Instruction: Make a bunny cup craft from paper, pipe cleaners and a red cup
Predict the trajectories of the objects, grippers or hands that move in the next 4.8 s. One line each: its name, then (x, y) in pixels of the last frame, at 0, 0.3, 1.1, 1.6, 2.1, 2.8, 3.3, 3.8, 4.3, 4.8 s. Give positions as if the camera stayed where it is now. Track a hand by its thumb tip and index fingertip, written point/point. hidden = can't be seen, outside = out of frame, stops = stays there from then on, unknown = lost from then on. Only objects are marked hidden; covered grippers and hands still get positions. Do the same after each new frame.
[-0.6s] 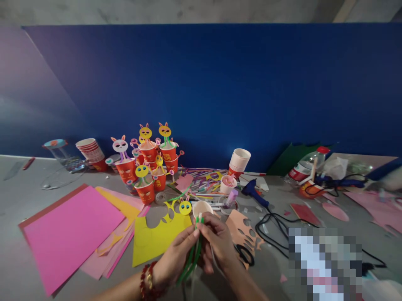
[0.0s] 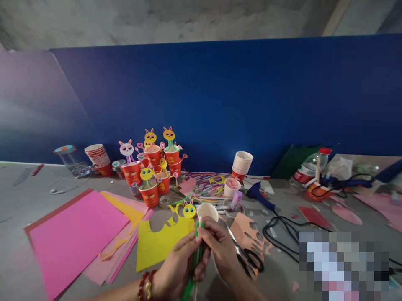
bundle of green and white straws: (195, 258) (193, 258) (188, 263) (190, 262) (162, 241) (164, 265) (156, 215) (152, 214) (163, 257) (175, 274)
roll of clear tape: (165, 201) (165, 201) (165, 201) (165, 201) (165, 201) (165, 201) (171, 211) (180, 225) (195, 250) (204, 276)
left hand: (202, 234)/(205, 244) (199, 236)/(201, 246) (198, 239)/(199, 252) (200, 243)/(199, 251) (173, 217)/(174, 225) (175, 235)/(178, 246) (170, 205)/(170, 203) (166, 195)/(165, 202) (171, 241)/(177, 255) (185, 254)/(188, 270)
right hand: (199, 228)/(197, 232) (197, 229)/(196, 234) (195, 231)/(192, 238) (194, 233)/(194, 241) (250, 233)/(247, 236) (241, 245)/(239, 247) (239, 253)/(238, 258) (245, 261)/(242, 262) (215, 272)/(215, 227) (209, 272)/(203, 264)

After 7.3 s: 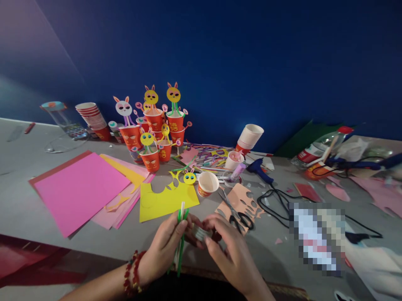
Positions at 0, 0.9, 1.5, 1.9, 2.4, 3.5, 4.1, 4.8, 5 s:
left hand: (188, 219)/(194, 227) (189, 221)/(193, 231) (191, 221)/(196, 232) (191, 221)/(196, 231) (190, 219)/(194, 230) (193, 214)/(197, 225) (192, 213)/(195, 223) stops
right hand: (208, 237)/(204, 237) (212, 237)/(207, 238) (216, 237)/(211, 237) (214, 240)/(211, 236) (216, 241)/(211, 237) (210, 239)/(214, 249) (213, 241)/(209, 242) (225, 252)/(225, 259) (228, 248)/(227, 254)

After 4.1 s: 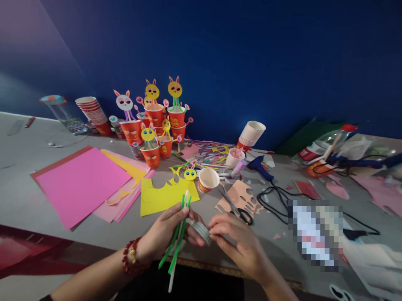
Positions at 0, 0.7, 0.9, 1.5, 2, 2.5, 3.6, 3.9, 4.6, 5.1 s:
bundle of green and white straws: (178, 233) (178, 235) (177, 236) (182, 241) (185, 236) (180, 235) (180, 235) (180, 232) (187, 239) (190, 240)
roll of clear tape: (201, 232) (203, 233) (202, 233) (202, 244) (204, 238) (209, 232) hidden hidden hidden hidden
left hand: (192, 208)/(195, 217) (190, 206)/(192, 215) (189, 209)/(191, 218) (197, 222)/(202, 235) (200, 225)/(212, 231) (192, 213)/(199, 219) (189, 208)/(196, 217) (186, 211)/(194, 215) (199, 213)/(203, 231) (203, 215)/(204, 235)
right hand: (213, 235)/(208, 235) (224, 245)/(225, 251) (227, 241)/(227, 247) (218, 228)/(217, 233) (213, 224)/(210, 227) (203, 235)/(202, 223) (211, 222)/(209, 229) (214, 217)/(216, 227) (207, 218)/(211, 227) (203, 213)/(208, 224)

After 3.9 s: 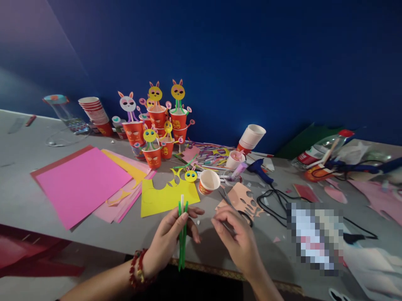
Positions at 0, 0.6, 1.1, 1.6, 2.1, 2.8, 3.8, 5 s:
bundle of green and white straws: (182, 233) (189, 240) (192, 241) (192, 242) (191, 244) (192, 247) (183, 254) (184, 252)
left hand: (188, 212)/(195, 217) (201, 214)/(204, 233) (205, 217)/(206, 237) (206, 218)/(206, 238) (206, 219)/(207, 241) (205, 220)/(205, 239) (208, 227)/(207, 244) (213, 240)/(204, 251)
right hand: (215, 219)/(218, 229) (209, 219)/(213, 228) (205, 214)/(210, 225) (204, 211)/(210, 223) (203, 210)/(212, 222) (199, 213)/(207, 218) (209, 223)/(198, 223) (206, 235)/(207, 234)

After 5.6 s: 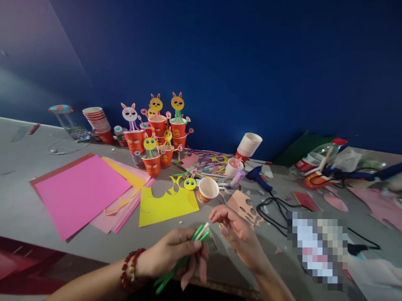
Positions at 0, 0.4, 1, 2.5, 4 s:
bundle of green and white straws: (183, 257) (182, 251) (178, 254) (176, 271) (172, 265)
roll of clear tape: (210, 242) (211, 238) (217, 240) (196, 235) (193, 236)
left hand: (204, 239)/(205, 256) (197, 231)/(199, 247) (197, 237)/(199, 257) (205, 265)/(201, 288) (206, 241)/(199, 259)
right hand: (222, 226)/(215, 223) (209, 238)/(210, 235) (214, 242)/(209, 232) (198, 239)/(193, 224) (195, 250)/(193, 229)

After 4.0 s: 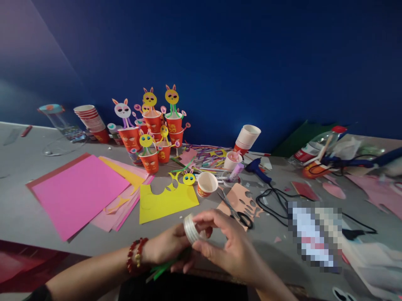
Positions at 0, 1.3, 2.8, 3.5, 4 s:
bundle of green and white straws: (173, 259) (182, 248) (178, 242) (176, 244) (186, 253)
roll of clear tape: (192, 231) (215, 248) (209, 236) (205, 237) (210, 230)
left hand: (206, 235)/(199, 252) (196, 222)/(194, 248) (195, 218)/(191, 225) (197, 223)/(194, 223) (200, 227)/(197, 224)
right hand: (195, 244)/(192, 224) (221, 263)/(221, 245) (216, 248)/(214, 239) (233, 236)/(228, 228) (240, 221)/(244, 224)

